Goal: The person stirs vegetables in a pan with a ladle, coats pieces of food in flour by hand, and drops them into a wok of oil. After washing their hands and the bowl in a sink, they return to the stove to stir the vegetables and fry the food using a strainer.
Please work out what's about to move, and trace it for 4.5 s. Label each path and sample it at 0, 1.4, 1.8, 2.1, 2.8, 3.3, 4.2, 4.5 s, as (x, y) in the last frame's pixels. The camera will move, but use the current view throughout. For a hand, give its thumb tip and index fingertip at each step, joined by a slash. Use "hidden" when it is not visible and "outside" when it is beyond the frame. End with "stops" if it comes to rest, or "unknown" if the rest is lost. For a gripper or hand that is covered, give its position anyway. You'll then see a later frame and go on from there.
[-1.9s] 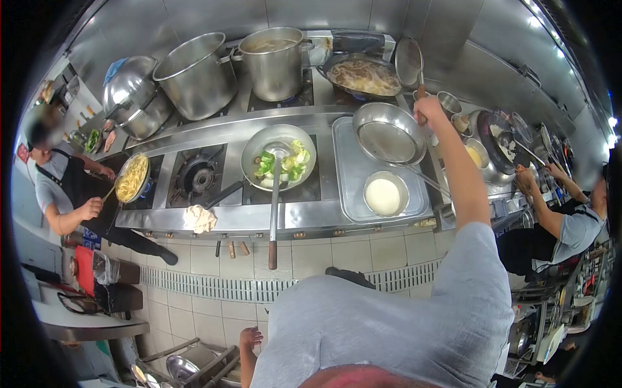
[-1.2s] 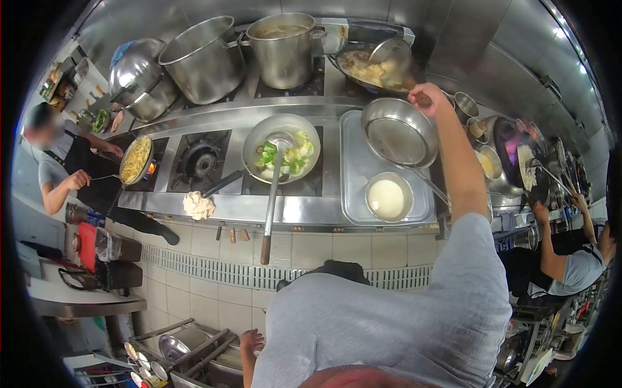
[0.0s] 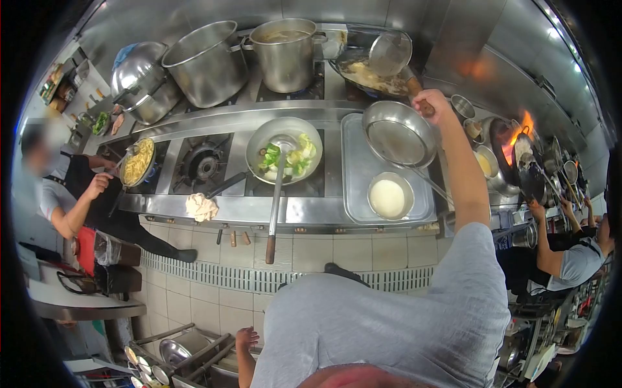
wooden-handled mesh skimmer: (393, 57) (389, 55) (410, 53) (414, 67) (380, 61) (396, 61) (400, 68) (388, 65)
left hand: (253, 327)/(253, 327) (259, 329)/(259, 329) (258, 328)/(258, 327) (261, 332)/(261, 332) (267, 319)/(267, 319) (260, 312)/(264, 300) (430, 224)/(436, 238) (449, 198)/(461, 211)
right hand: (416, 97)/(419, 99) (409, 97)/(412, 95) (425, 99)/(427, 98) (421, 106)/(422, 106) (399, 98)/(402, 97) (407, 98)/(409, 99) (417, 98)/(418, 97) (414, 100)/(417, 100)

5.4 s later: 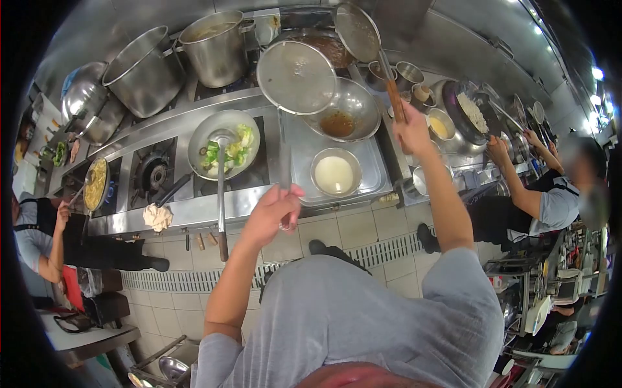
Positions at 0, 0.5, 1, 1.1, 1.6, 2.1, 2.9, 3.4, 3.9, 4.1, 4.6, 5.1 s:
wooden-handled mesh skimmer: (362, 38) (338, 111) (347, 101) (355, 96) (348, 120) (340, 114) stops
large metal-handled mesh strainer: (296, 81) (262, 102) (261, 107) (269, 106) (343, 120) (337, 113) stops
long steel ladle with wooden grip: (221, 184) (221, 184) (221, 184) (221, 184) (221, 184) (221, 184) (221, 184) (227, 183) (236, 175) (233, 178) (226, 178) (233, 171)
chopped green and white vegetables: (227, 152) (227, 152) (227, 152) (227, 152) (227, 152) (227, 152) (227, 152) (227, 152) (220, 156) stops
left hand: (296, 202)/(301, 195) (248, 234)/(256, 226) (246, 238)/(256, 232) (256, 231)/(265, 224) (339, 178)/(344, 183) (327, 167)/(344, 188) (187, 287)/(199, 279) (171, 292)/(181, 289) (162, 280)/(168, 280) (155, 284)/(160, 285) (149, 282)/(155, 281) (150, 287)/(155, 284)
right hand: (396, 126)/(394, 101) (383, 201)/(383, 172) (381, 200)/(382, 171) (382, 199)/(381, 173) (384, 178)/(375, 170) (383, 184)/(365, 189) (235, 255)/(245, 245) (214, 232)/(220, 229) (224, 225)/(229, 228) (215, 237)/(220, 233) (217, 237)/(222, 236) (220, 224)/(225, 229)

